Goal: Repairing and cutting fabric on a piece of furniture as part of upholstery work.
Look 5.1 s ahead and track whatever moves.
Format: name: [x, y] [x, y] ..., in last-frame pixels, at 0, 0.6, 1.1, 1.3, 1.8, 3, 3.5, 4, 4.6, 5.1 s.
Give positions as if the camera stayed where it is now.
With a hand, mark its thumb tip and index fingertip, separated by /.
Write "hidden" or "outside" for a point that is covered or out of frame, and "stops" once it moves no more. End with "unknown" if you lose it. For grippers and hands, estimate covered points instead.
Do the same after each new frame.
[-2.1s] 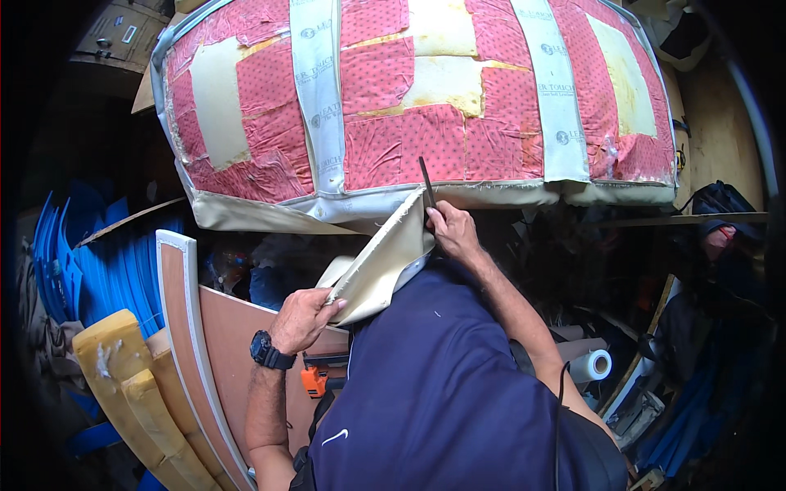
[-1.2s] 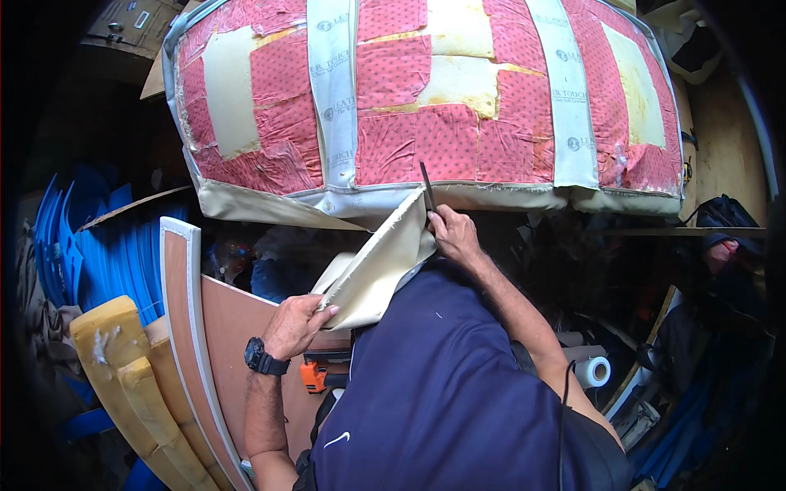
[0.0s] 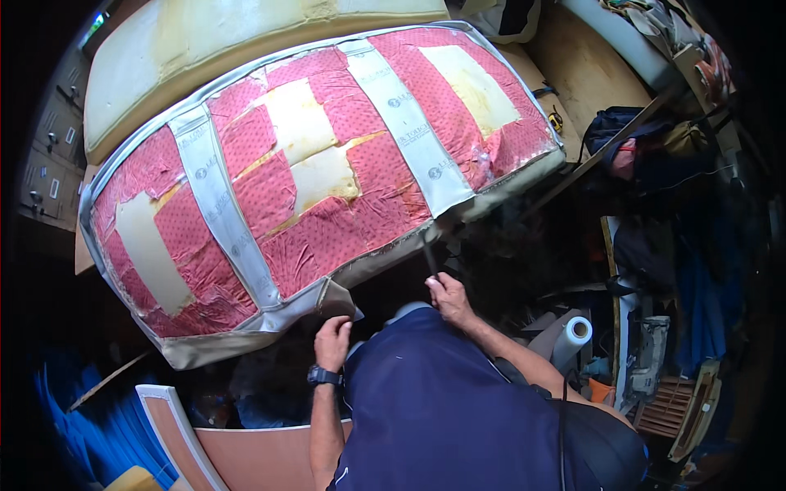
long thin knife with wrapped handle: [431, 264] [484, 241] [517, 205] [524, 187] [514, 190] [500, 107] [491, 166] [497, 194] [479, 184] [484, 177]
cream leather cushion cover with white printed strips: [338, 295] [449, 195] [432, 187] [433, 187] [439, 201] [446, 194] [440, 183] stops
left hand: [347, 324]/[346, 318] [465, 218]/[459, 211] [440, 194]/[436, 196] [442, 199]/[436, 200] [453, 215]/[449, 215] [450, 203]/[443, 196] [454, 196]/[450, 192] [455, 194]/[448, 193] [456, 193]/[452, 193] [449, 192]/[444, 190]
right hand: [429, 279]/[430, 289] [476, 254]/[470, 260] [516, 214]/[508, 217] [527, 196]/[515, 188] [513, 206]/[511, 210] [509, 121]/[503, 118] [513, 162]/[498, 154] [513, 184]/[497, 184] [495, 175]/[482, 176] [505, 168]/[490, 167]

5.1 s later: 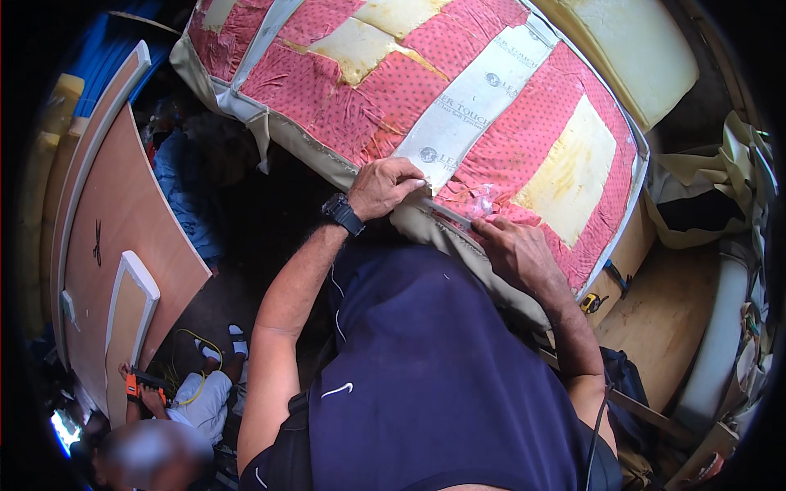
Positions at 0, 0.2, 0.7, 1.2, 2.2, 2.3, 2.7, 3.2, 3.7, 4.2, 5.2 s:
long thin knife with wrapped handle: [456, 217] [446, 217] [454, 208] [467, 238] [448, 207] [449, 206] [446, 201] [452, 204] [444, 197] [449, 191] [447, 183]
left hand: [417, 184]/[418, 179] [417, 184]/[417, 180] [418, 179]/[418, 177] [411, 199]/[421, 185] [422, 181]/[421, 174] [423, 180]/[421, 175] [423, 182]/[420, 179] [418, 171]/[417, 167] [420, 174]/[417, 171] [414, 158]/[413, 156] [415, 160]/[412, 155]
right hand: [484, 240]/[475, 220] [472, 236]/[463, 219] [477, 225]/[470, 212] [494, 257]/[485, 238] [475, 230]/[462, 209] [480, 228]/[465, 209] [475, 222]/[456, 199] [487, 226]/[475, 209] [473, 214]/[458, 196] [482, 212]/[469, 197] [472, 195]/[459, 184]

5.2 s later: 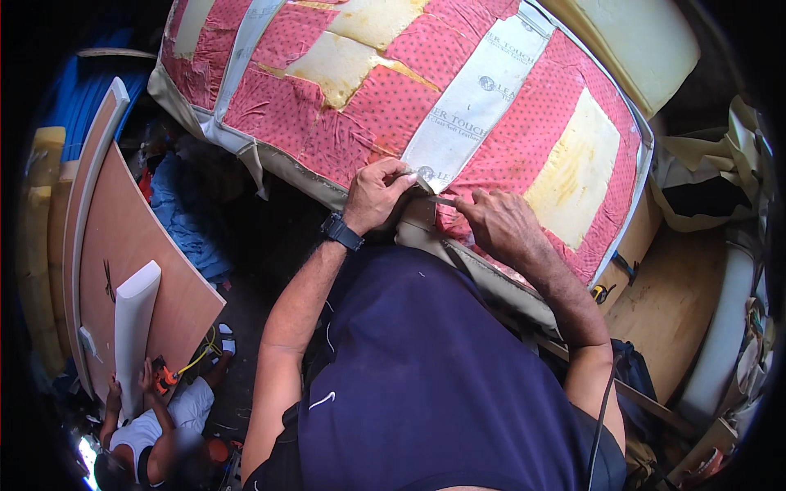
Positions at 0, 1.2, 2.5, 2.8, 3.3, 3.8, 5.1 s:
long thin knife with wrapped handle: [447, 201] [482, 208] [470, 212] [503, 193] [457, 222] [447, 210] [462, 206]
cream leather cushion cover with white printed strips: [426, 178] [397, 198] [428, 185] [426, 180] [426, 183] [424, 181] [425, 175]
left hand: [412, 178]/[409, 172] [399, 241]/[394, 224] [416, 201]/[415, 198] [412, 194]/[412, 191] [408, 198]/[408, 194] [409, 198]/[408, 193] [403, 175]/[401, 175]
right hand: [473, 213]/[460, 201] [477, 241]/[466, 231] [449, 233]/[438, 227] [509, 230]/[513, 210] [481, 255]/[473, 230] [469, 235]/[470, 216] [486, 231]/[488, 220]

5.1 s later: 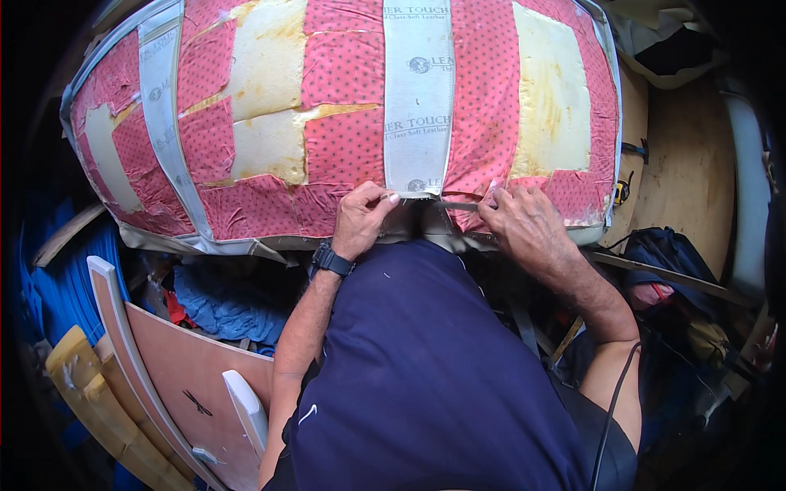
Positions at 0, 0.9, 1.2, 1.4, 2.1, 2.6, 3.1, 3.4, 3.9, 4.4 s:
long thin knife with wrapped handle: [463, 206] [454, 204] [455, 201] [455, 199] [450, 192] [459, 184] [448, 183] [468, 173] [484, 149] [461, 173]
cream leather cushion cover with white printed strips: [414, 188] [424, 179] [425, 177] [425, 176] [422, 172] [417, 168] [417, 171] [417, 168] [425, 175] [421, 165]
left hand: [395, 201]/[394, 199] [426, 196]/[420, 194] unknown
right hand: [495, 221]/[492, 207] [487, 222]/[478, 203] [478, 215]/[476, 200] [480, 210]/[479, 200] [477, 203]/[476, 192] [501, 193]/[494, 182] [473, 190]/[477, 187] [507, 178]/[502, 175] [490, 186]/[479, 188] [462, 202]/[446, 203]

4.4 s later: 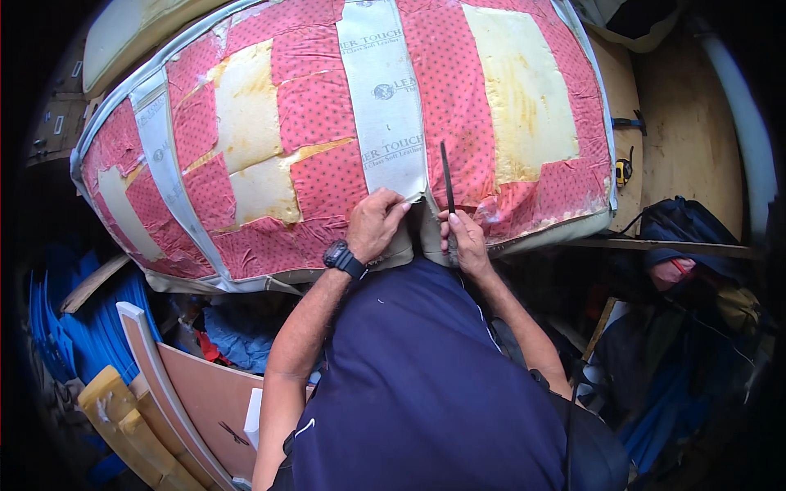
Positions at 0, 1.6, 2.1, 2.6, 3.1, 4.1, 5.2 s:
long thin knife with wrapped handle: [448, 187] [450, 200] [454, 202] [448, 199] [452, 196] [469, 194] [451, 191]
right hand: [453, 215]/[439, 219] [470, 206]/[479, 197] [481, 207]/[490, 200] [474, 199]/[482, 199] [483, 200]/[488, 194] [498, 198]/[508, 192] [481, 189]/[490, 189]

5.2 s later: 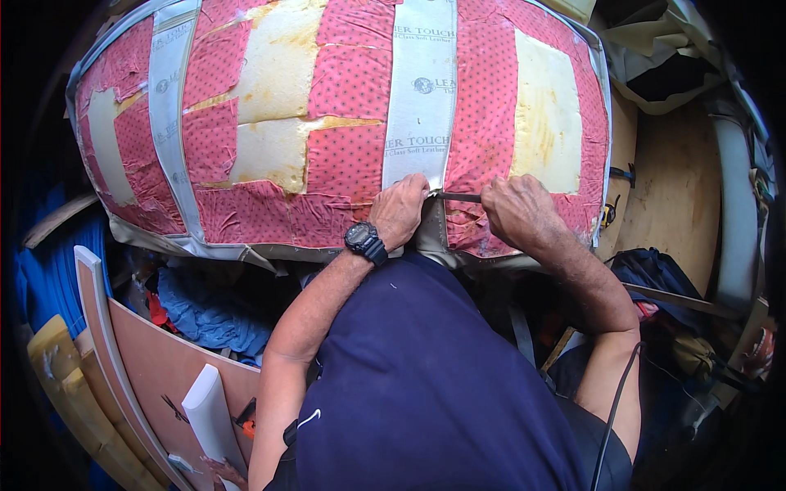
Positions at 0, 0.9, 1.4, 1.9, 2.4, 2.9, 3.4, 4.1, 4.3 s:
long thin knife with wrapped handle: [463, 198] [468, 194] [472, 192] [494, 201] [434, 211] [448, 212] [434, 178] [415, 205] [437, 176]
cream leather cushion cover with white printed strips: [422, 171] [420, 169] [421, 170] [422, 168] [413, 158] stops
right hand: [493, 202]/[500, 204] [499, 199]/[508, 202] [501, 194]/[512, 198] [522, 214]/[529, 209] [432, 242]/[416, 236] [440, 244]/[437, 234] [420, 205]/[422, 205] [410, 216]/[411, 221] [419, 202]/[419, 209]

